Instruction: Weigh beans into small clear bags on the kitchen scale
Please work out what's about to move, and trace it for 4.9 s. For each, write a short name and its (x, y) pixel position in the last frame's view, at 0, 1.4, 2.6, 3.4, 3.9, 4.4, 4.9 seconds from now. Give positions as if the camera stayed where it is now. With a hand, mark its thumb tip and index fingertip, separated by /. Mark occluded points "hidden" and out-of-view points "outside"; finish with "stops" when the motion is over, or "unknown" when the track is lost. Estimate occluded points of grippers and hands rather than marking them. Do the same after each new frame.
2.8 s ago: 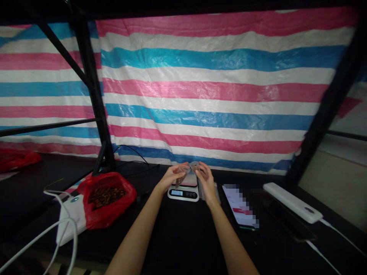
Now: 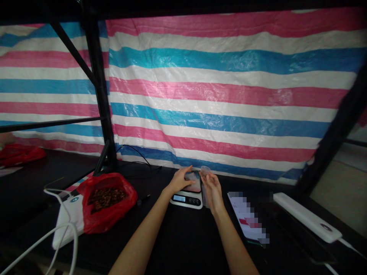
small clear plastic cup: (205, 172) (204, 174) (197, 175) stops
left hand: (195, 183)/(192, 166) (181, 176)/(180, 169) (195, 182)/(194, 175) (195, 182)/(196, 174) (195, 183)/(195, 176) (195, 183)/(194, 176) (194, 182)/(192, 174)
right hand: (207, 176)/(209, 175) (203, 177)/(208, 170) (201, 177)/(200, 170) (202, 177)/(202, 171) (201, 178)/(199, 171) (200, 178)/(201, 168) (201, 178)/(202, 173)

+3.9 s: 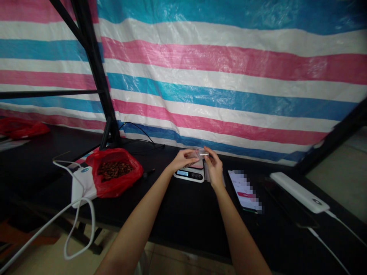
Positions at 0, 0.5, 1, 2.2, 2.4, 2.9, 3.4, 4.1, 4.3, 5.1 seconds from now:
small clear plastic cup: (202, 154) (202, 154) (200, 153) (213, 151) (212, 151) (213, 152) (225, 159) (224, 162) stops
left hand: (200, 160)/(199, 154) (199, 160)/(198, 154) (198, 159)/(196, 152) (182, 149)/(184, 149) (183, 149)/(184, 150) (184, 149)/(185, 149) (194, 156)/(193, 152) (195, 163)/(194, 155) (194, 159)/(193, 155) (193, 150)/(196, 152)
right hand: (206, 156)/(204, 149) (205, 155)/(206, 147) (206, 155)/(207, 151) (216, 153)/(219, 147) (216, 153)/(218, 148) (214, 154)/(220, 152) (225, 161)/(230, 158) (222, 162)/(225, 159) (221, 159)/(224, 154) (204, 155)/(202, 156)

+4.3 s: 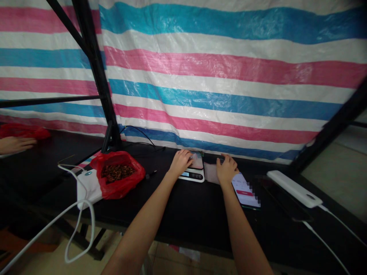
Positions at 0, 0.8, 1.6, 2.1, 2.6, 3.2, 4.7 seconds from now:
left hand: (194, 160)/(194, 156) (193, 151)/(196, 153) (192, 150)/(193, 153) (193, 150)/(194, 154) (196, 152)/(196, 154) (197, 153)/(197, 155) (199, 155)/(199, 158)
right hand: (220, 159)/(223, 155) (204, 156)/(202, 157) (205, 155)/(202, 157) (205, 155)/(202, 158) (203, 156)/(201, 157) stops

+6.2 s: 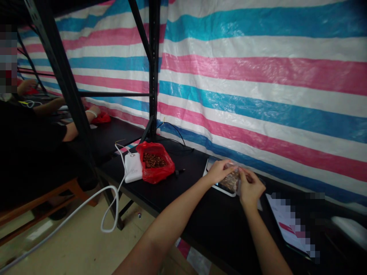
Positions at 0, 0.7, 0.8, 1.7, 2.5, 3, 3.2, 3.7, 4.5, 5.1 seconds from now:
small clear bag with beans: (230, 179) (233, 173) (228, 167) (191, 155) (194, 158) stops
empty clear zip bag: hidden hidden hidden hidden (247, 171) (245, 172) (243, 173) (225, 165) (220, 165) (223, 161)
left hand: (238, 167)/(236, 167) (230, 158)/(228, 166) (220, 151)/(220, 160) (198, 156)/(198, 153) (240, 171)/(239, 171) (240, 174)/(241, 179) (237, 175)/(233, 174) (235, 171)/(232, 173) (231, 170)/(229, 173) (231, 171)/(229, 171)
right hand: (241, 169)/(240, 168) (248, 168)/(238, 168) (264, 171)/(244, 168) unknown

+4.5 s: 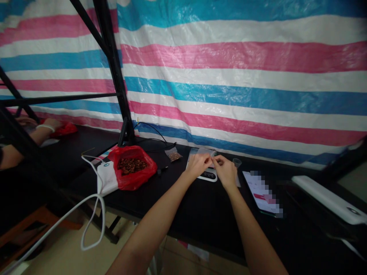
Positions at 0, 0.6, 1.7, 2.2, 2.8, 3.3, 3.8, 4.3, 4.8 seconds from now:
empty clear zip bag: (198, 156) (200, 152) (208, 158) stops
left hand: (209, 159)/(207, 162) (209, 160)/(207, 160) (213, 164)/(209, 152) (213, 164)/(210, 151) (213, 165)/(209, 152) (214, 166)/(211, 152) (214, 166)/(210, 156) (213, 165)/(209, 153) (213, 162)/(209, 150)
right hand: (213, 159)/(213, 162) (213, 159)/(212, 160) (214, 156)/(212, 160) (209, 159)/(207, 159) (211, 158)/(209, 157) (211, 157)/(208, 153) (208, 158)/(205, 158) (208, 158)/(207, 161) (234, 158)/(237, 151)

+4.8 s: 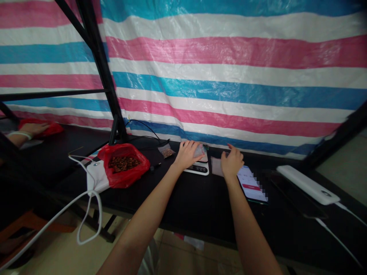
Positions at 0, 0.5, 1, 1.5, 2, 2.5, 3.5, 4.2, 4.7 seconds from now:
small clear plastic cup: (227, 154) (223, 153) (205, 146) (199, 146) (204, 144) (210, 144) hidden (124, 164) (129, 157)
left hand: (205, 156)/(200, 145) (201, 154)/(197, 143) (201, 152)/(197, 144) (203, 154)/(199, 145) (203, 151)/(200, 142) (183, 147)/(183, 137) (120, 172)/(98, 163) (117, 177)/(104, 162) (111, 172)/(100, 164)
right hand: (224, 151)/(227, 145) (222, 154)/(226, 151) (203, 147)/(207, 140) (204, 149)/(199, 142) (209, 149)/(204, 141) (211, 148)/(212, 140) (126, 160)/(123, 160) (128, 168)/(121, 163) (130, 161)/(131, 152)

